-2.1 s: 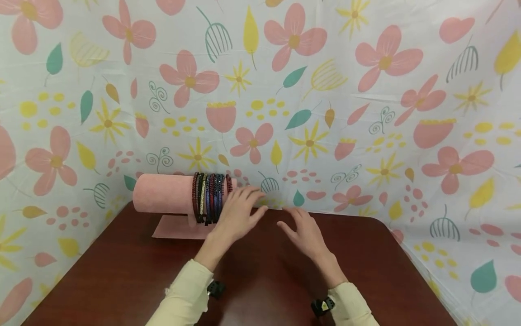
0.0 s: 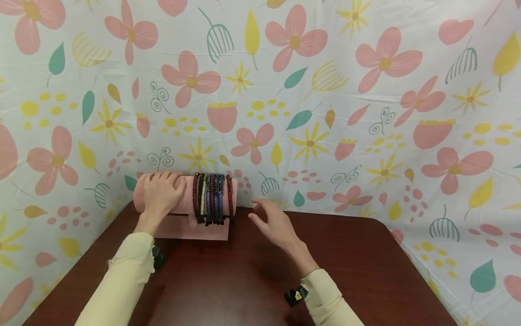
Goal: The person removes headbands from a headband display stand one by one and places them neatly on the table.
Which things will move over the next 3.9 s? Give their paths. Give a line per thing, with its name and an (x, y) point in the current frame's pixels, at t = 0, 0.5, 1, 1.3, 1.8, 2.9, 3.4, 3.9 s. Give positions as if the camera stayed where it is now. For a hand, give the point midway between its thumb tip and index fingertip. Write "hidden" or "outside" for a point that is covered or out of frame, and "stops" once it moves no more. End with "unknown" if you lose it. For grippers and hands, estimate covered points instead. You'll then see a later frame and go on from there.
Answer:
red beaded headband: (230, 195) (230, 195) (230, 195) (232, 192) (232, 192) (259, 192) (257, 203) (253, 214)
right hand: (260, 208) (243, 205) (239, 198) (238, 196) (239, 196) (254, 206) (252, 216) (247, 223)

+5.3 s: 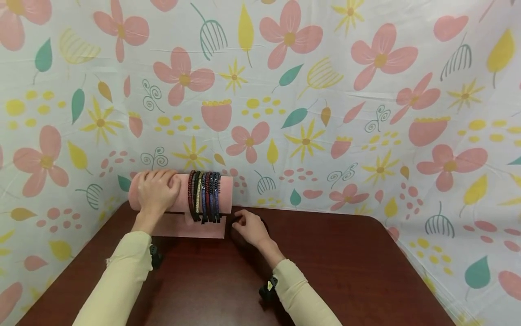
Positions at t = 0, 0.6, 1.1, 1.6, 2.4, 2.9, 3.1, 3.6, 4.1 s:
right hand: (243, 219) (248, 201) (246, 190) (239, 179) (224, 182) (220, 185) (220, 187) (222, 188) (229, 189)

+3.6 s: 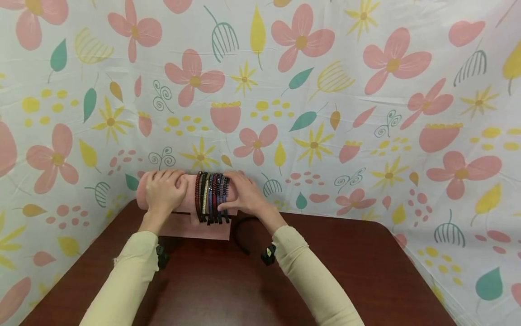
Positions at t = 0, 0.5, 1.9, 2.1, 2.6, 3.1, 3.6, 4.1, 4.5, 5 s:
dark blue beaded headband: (225, 194) (233, 194) (245, 196) (254, 200) (273, 214) (282, 225) (288, 230) (290, 232) stops
right hand: (229, 190) (236, 191) (249, 190) (257, 195) (273, 207) (280, 214) (283, 218) (284, 219) stops

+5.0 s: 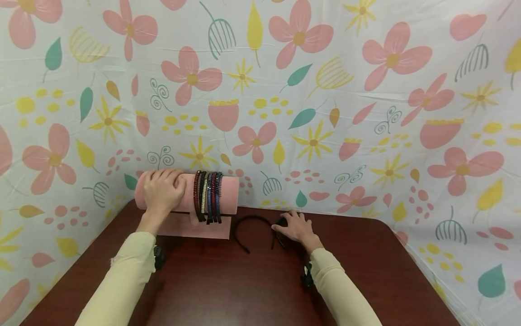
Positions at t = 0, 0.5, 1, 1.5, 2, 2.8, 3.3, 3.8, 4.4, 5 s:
dark blue beaded headband: (220, 194) (220, 194) (220, 194) (220, 194) (220, 194) (220, 194) (219, 193) (220, 193) (231, 193) (244, 195)
right hand: (286, 220) (282, 213) (270, 205) (255, 194) (240, 187) (231, 185) (225, 187) (226, 187) (235, 187) (249, 189)

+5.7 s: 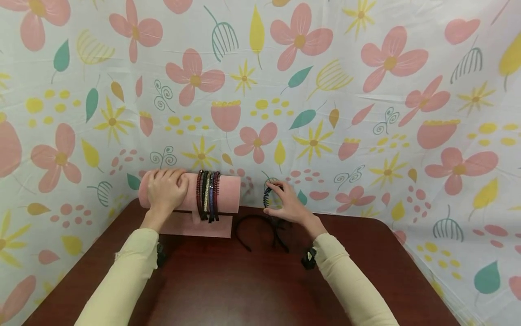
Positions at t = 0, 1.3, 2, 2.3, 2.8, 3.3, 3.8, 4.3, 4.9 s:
dark blue beaded headband: (270, 202) (320, 228) (330, 235) (331, 238) stops
right hand: (274, 196) (320, 219) (328, 224) (326, 226) (316, 207) (304, 200) (296, 194) (288, 190) (272, 184)

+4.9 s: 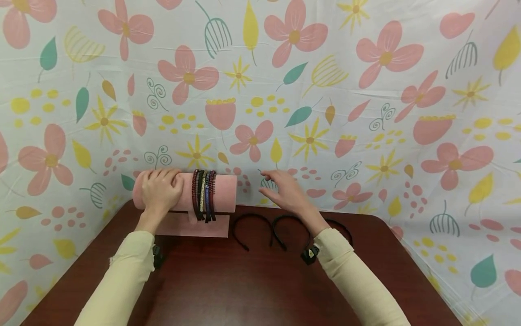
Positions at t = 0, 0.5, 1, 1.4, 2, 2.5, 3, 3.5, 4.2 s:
dark red beaded headband: (213, 189) (213, 189) (213, 189) (213, 189) (214, 191) (225, 191) (240, 192) (262, 195) (297, 203)
right hand: (269, 182) (247, 179) (228, 180) (221, 184) (219, 186) (230, 186) (246, 187) (266, 190) (300, 198)

